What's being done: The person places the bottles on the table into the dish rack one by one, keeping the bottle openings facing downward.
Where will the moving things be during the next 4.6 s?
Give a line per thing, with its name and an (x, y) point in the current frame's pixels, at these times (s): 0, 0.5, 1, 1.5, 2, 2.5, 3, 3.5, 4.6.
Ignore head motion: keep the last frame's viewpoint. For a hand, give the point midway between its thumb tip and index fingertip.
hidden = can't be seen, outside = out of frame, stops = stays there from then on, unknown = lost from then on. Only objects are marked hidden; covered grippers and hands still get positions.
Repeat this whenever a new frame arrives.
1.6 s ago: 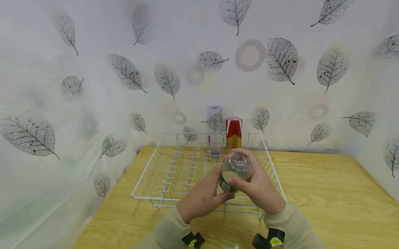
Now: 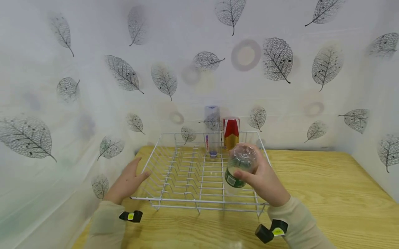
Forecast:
clear plastic bottle with green label: (239, 169) (239, 169) (238, 170) (244, 167) (258, 151) (261, 133) (256, 120) (248, 128) (246, 128)
right hand: (235, 158) (234, 158) (233, 158) (241, 154) (262, 137) (269, 115) (260, 101) (250, 109) (249, 117)

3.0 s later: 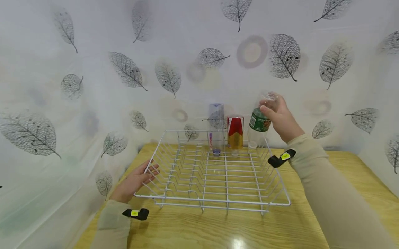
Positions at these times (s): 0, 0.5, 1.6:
clear plastic bottle with green label: (261, 119) (253, 126) (251, 127)
right hand: (266, 99) (255, 107) (254, 115)

